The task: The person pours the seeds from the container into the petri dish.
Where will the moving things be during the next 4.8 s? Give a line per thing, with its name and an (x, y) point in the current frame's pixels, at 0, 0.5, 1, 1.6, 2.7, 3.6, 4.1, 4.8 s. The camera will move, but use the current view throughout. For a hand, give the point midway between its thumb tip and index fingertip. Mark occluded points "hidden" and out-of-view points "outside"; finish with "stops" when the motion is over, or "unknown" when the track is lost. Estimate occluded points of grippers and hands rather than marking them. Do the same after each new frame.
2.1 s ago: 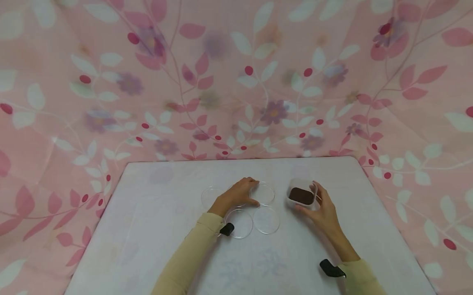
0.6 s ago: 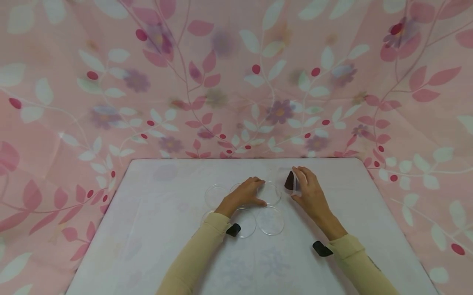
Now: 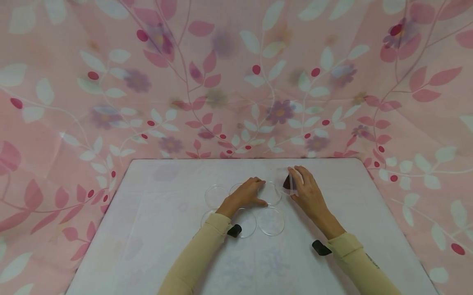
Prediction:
clear plastic seed container: (287, 181) (284, 181) (281, 181) (281, 181) (282, 182) (290, 181) (300, 182) (314, 189)
right hand: (290, 182) (287, 183) (286, 183) (285, 184) (286, 185) (294, 182) (303, 183) (316, 192)

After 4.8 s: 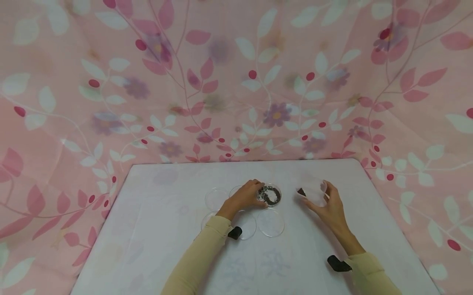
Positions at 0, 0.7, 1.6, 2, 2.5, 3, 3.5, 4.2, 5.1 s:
right hand: (314, 193) (318, 199) (318, 199) (318, 198) (321, 195) (297, 195) (270, 222) (270, 225) (276, 215)

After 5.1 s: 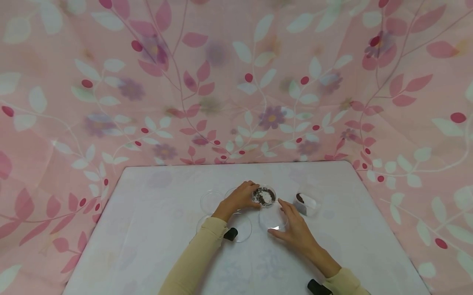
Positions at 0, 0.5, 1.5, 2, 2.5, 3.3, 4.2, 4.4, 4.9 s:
clear round petri dish lid: (273, 218) (283, 192) (279, 193) (277, 192) (272, 193) (266, 196) (262, 196) stops
left hand: (260, 197) (259, 198) (260, 198) (260, 198) (260, 198) (260, 198) (251, 197) (250, 198) (248, 194)
right hand: (272, 216) (282, 193) (284, 193) (281, 193) (274, 192) (265, 195) (254, 196) stops

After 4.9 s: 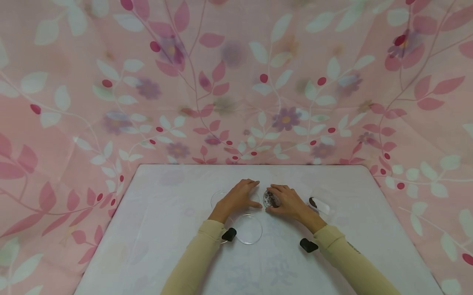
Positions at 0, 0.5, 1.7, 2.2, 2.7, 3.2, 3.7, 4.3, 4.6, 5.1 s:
left hand: (259, 195) (247, 194) (245, 202) (249, 199) stops
right hand: (266, 200) (265, 200) (265, 200) (266, 200) (265, 200) (266, 200) (282, 189) (318, 192) (327, 199) (328, 204)

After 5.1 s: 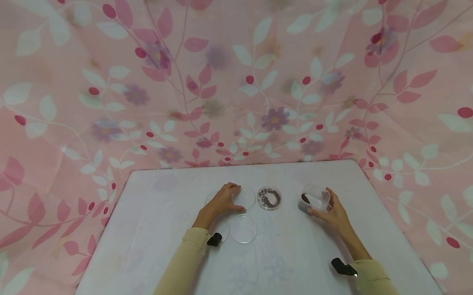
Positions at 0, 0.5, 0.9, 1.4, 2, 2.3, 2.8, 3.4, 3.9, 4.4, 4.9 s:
clear plastic seed container: (314, 199) (314, 199) (314, 199) (311, 196) (294, 184) (286, 181) (269, 182) (260, 183) (256, 184) (253, 184) (252, 185)
right hand: (319, 200) (317, 201) (317, 200) (315, 197) (296, 185) (287, 182) (272, 182) (265, 184) (261, 184) (257, 183) (254, 183)

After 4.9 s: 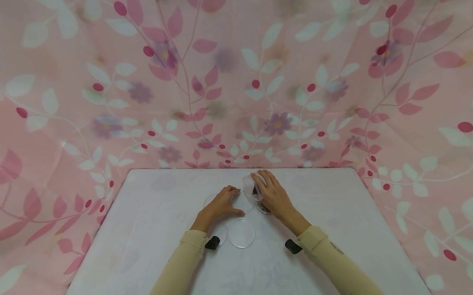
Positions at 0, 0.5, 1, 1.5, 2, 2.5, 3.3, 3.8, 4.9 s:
clear plastic seed container: (253, 188) (251, 188) (251, 188) (250, 188) (250, 188) (250, 187) (253, 187) (259, 186) (301, 191)
right hand: (255, 186) (253, 185) (253, 186) (252, 186) (253, 187) (253, 187) (257, 187) (264, 186) (302, 193)

